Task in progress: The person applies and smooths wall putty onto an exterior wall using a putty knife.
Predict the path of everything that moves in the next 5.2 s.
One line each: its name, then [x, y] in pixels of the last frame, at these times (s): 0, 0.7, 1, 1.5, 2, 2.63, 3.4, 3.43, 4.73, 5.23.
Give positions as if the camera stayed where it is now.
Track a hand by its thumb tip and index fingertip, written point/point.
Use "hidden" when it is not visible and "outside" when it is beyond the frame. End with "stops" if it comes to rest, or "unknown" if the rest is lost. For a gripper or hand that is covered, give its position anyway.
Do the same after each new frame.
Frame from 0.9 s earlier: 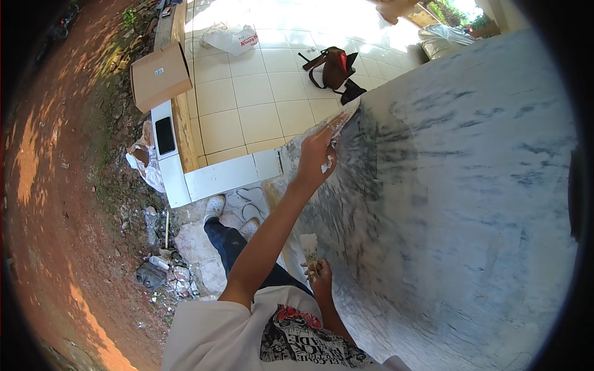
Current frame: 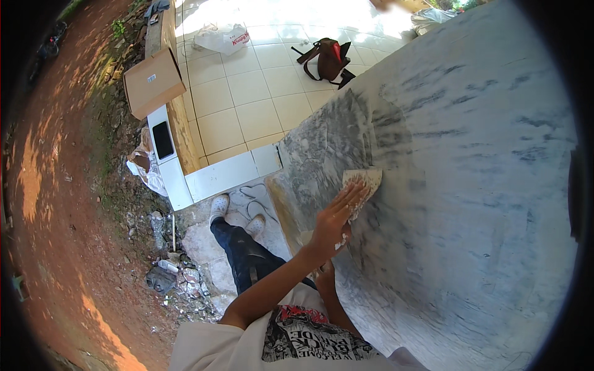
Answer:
wide red-and-white plastic putty scraper: [362, 185] [346, 157] [322, 147] [334, 150] [329, 126] [349, 118] [339, 132] [336, 118] [350, 225] [374, 202]
narrow metal putty knife: [305, 240] [311, 258] [312, 245] [312, 247] [308, 243] [307, 248] [312, 245] [310, 243] [303, 233] [288, 288]
left hand: [346, 218]/[363, 188] [337, 192]/[349, 159] [309, 183]/[316, 146] [325, 184]/[334, 151] [321, 162]/[328, 129] [338, 159]/[351, 124] [330, 177]/[337, 141] [331, 166]/[337, 128] [335, 255]/[341, 233] [361, 234]/[373, 204]

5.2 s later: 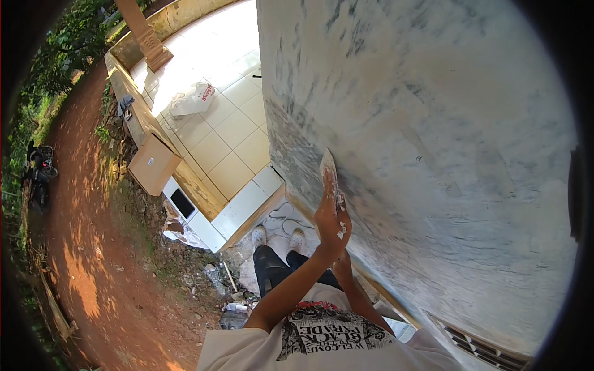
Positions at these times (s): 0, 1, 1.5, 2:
wide red-and-white plastic putty scraper: [329, 172] [320, 275] [354, 314] [378, 303]
narrow metal putty knife: [326, 279] [339, 354] [359, 355] [362, 334]
left hand: [335, 202]/[328, 174] [308, 274]/[315, 265] [354, 311]/[355, 305] [376, 302]/[379, 299]
right hand: [329, 252]/[329, 250] [331, 360]/[329, 358] [354, 360]/[352, 359] [360, 342]/[357, 342]

